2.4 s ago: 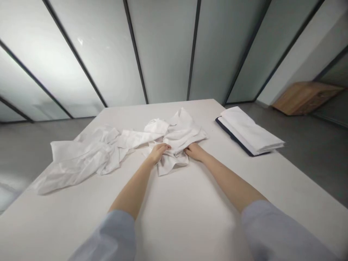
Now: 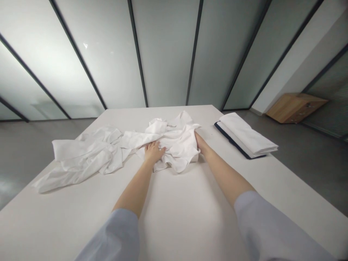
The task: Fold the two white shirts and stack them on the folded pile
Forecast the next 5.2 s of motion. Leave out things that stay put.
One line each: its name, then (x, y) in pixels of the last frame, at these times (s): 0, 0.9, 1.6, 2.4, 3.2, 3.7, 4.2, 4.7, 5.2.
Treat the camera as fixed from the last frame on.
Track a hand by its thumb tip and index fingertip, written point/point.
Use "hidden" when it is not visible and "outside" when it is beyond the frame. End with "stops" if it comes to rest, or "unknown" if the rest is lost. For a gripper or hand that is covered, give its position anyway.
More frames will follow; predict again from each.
white button-up shirt: (174, 143) (178, 145) (179, 148) (173, 148) (175, 150) (176, 159) (178, 162) (178, 164) (178, 172)
left hand: (164, 148)/(160, 143) (164, 149)/(160, 143) (165, 151)/(159, 142) (151, 162)/(157, 154) (161, 154)/(158, 144) (161, 151)/(155, 141) (111, 125)/(104, 119) (164, 152)/(159, 145) (161, 149)/(157, 143)

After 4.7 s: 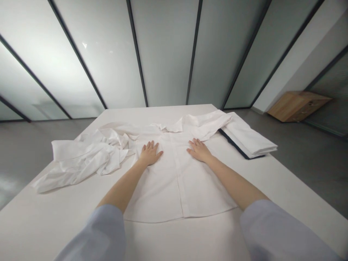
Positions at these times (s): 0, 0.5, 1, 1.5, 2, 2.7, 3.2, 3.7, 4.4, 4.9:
white button-up shirt: (176, 164) (176, 173) (176, 178) (174, 172) (174, 172) (174, 167) (175, 165) stops
left hand: (162, 153)/(158, 145) (159, 149)/(155, 143) (158, 144)/(153, 136) (158, 122)/(156, 121) (167, 148)/(161, 141) (163, 150)/(158, 143) (159, 149)/(156, 144) (156, 146)/(159, 148) (151, 155)/(156, 147) (138, 177)/(146, 169)
right hand: (188, 150)/(189, 143) (187, 146)/(188, 140) (185, 144)/(186, 140) (180, 124)/(180, 120) (179, 152)/(180, 144) (188, 140)/(187, 137) (207, 132)/(203, 131) (179, 155)/(176, 154) (198, 143)/(197, 147) (198, 143)/(196, 147)

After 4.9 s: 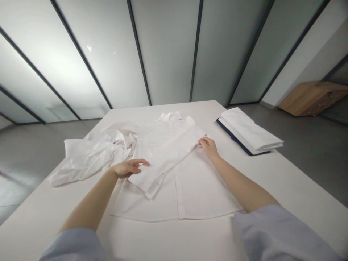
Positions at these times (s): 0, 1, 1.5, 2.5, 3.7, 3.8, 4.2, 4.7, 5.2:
left hand: (141, 172)/(149, 166) (158, 153)/(157, 145) (161, 157)/(157, 146) (135, 141)/(128, 133) (156, 148)/(157, 143) stops
right hand: (200, 140)/(198, 144) (189, 149)/(189, 144) (187, 154)/(190, 143) (188, 152)/(190, 144) (191, 149)/(191, 145) (191, 149)/(191, 146) (181, 153)/(181, 149) (172, 153)/(170, 154) (220, 150)/(217, 147)

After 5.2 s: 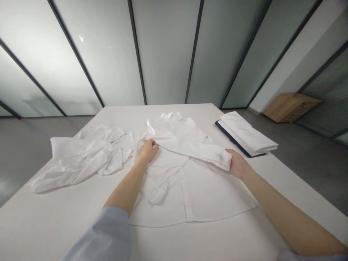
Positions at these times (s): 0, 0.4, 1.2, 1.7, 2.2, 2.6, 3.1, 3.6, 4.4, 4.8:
white button-up shirt: (178, 165) (178, 165) (178, 171) (176, 172) (174, 170) (175, 170) (177, 168) (177, 169) (176, 168) (178, 179)
left hand: (156, 147)/(155, 144) (155, 147)/(155, 140) (138, 144)/(138, 145) (142, 129)/(141, 131) (144, 121)/(143, 122) (156, 137)/(150, 132) (173, 162)/(179, 149) (181, 158)/(187, 153) (158, 148)/(152, 141) (159, 155)/(153, 146)
right hand: (222, 152)/(217, 149) (226, 152)/(225, 145) (207, 150)/(207, 151) (210, 150)/(208, 152) (212, 149)/(209, 152) (209, 151)/(207, 152) (206, 153)/(209, 156) (206, 152)/(205, 151) (198, 155)/(196, 148) (201, 137)/(201, 136)

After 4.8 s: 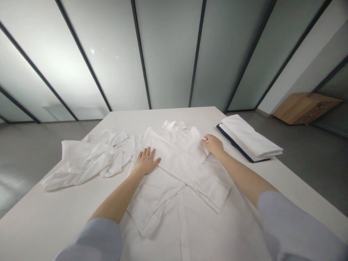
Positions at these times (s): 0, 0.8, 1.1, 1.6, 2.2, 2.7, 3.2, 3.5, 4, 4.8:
left hand: (159, 159)/(154, 150) (159, 160)/(154, 151) (159, 160)/(154, 151) (159, 160)/(154, 151) (159, 159)/(154, 150) (158, 161)/(153, 152) (162, 146)/(158, 140) (164, 146)/(161, 140) (162, 141)/(160, 137) (159, 141)/(161, 138)
right hand: (202, 140)/(203, 139) (196, 131)/(197, 132) (200, 129)/(201, 132) (199, 131)/(202, 133) (194, 140)/(196, 136) (193, 151)/(196, 144) (190, 145)/(192, 143) (187, 146)/(189, 140) (187, 138)/(186, 136) (189, 137)/(185, 135)

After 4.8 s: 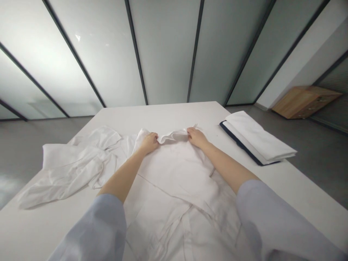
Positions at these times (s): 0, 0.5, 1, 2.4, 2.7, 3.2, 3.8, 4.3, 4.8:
white button-up shirt: (179, 194) (177, 192) (178, 190) (176, 160) (175, 154) (174, 150) stops
left hand: (156, 142)/(159, 138) (166, 140)/(160, 133) (162, 140)/(158, 132) (170, 155)/(165, 147) (170, 153)/(163, 143) (164, 147)/(161, 145) (162, 162)/(159, 163) (159, 160)/(157, 165) (165, 164)/(159, 166)
right hand: (189, 136)/(185, 134) (176, 140)/(179, 132) (176, 141)/(181, 134) (179, 144)/(182, 136) (182, 143)/(184, 134) (187, 158)/(187, 148) (188, 158)/(188, 150) (189, 158)/(189, 151) (188, 161)/(191, 158)

